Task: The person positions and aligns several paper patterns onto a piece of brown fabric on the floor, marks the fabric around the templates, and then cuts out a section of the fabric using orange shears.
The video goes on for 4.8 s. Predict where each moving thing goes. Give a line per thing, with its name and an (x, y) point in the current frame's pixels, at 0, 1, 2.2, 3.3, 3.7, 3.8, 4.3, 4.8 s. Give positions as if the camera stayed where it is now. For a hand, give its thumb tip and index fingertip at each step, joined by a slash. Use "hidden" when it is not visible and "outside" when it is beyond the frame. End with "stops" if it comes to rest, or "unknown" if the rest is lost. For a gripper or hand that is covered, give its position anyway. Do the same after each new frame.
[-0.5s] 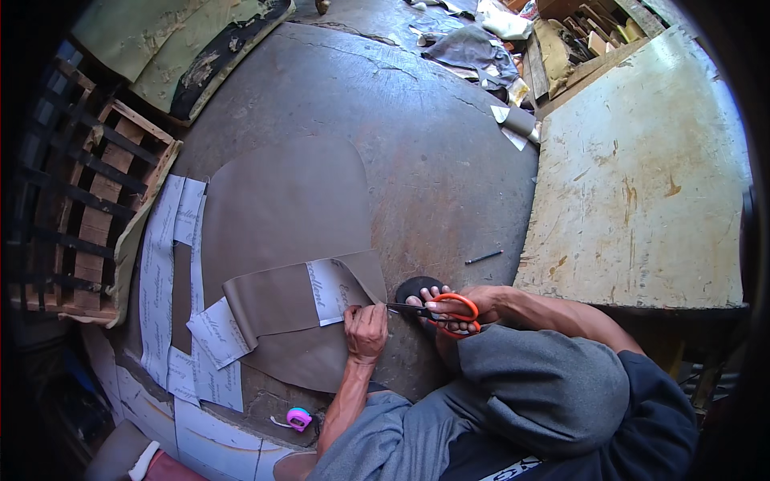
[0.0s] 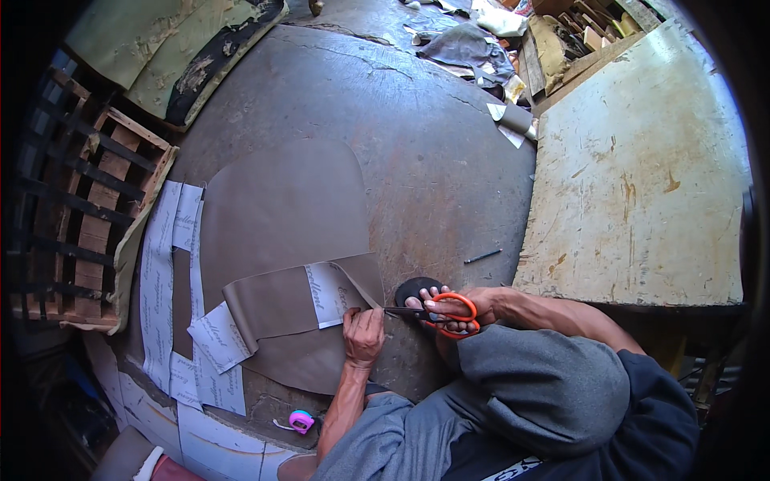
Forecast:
orange-handled shears: (438, 314) (431, 322) (431, 322) (469, 246) (461, 259) stops
brown fabric strip with folded white ends: (286, 303) (286, 303) (289, 298) (317, 309) (331, 302) (382, 244) (446, 186) (446, 186)
large rounded brown fabric piece: (289, 243) (289, 243) (289, 243) (289, 243) (289, 243) (289, 243) (320, 235) (414, 111)
left hand: (384, 310)/(382, 304) (383, 311)/(381, 307) (381, 309)/(379, 306) (440, 302)/(437, 295) (415, 292)/(415, 284) (346, 290)/(342, 281) (298, 295)/(266, 294) (279, 300)/(259, 291)
right hand: (437, 298)/(440, 317) (429, 314)/(428, 313) (435, 319)/(422, 328) (471, 253)/(485, 246) (466, 236)/(463, 240) (507, 188)/(505, 188) (380, 317)/(358, 288) (429, 194)/(426, 175)

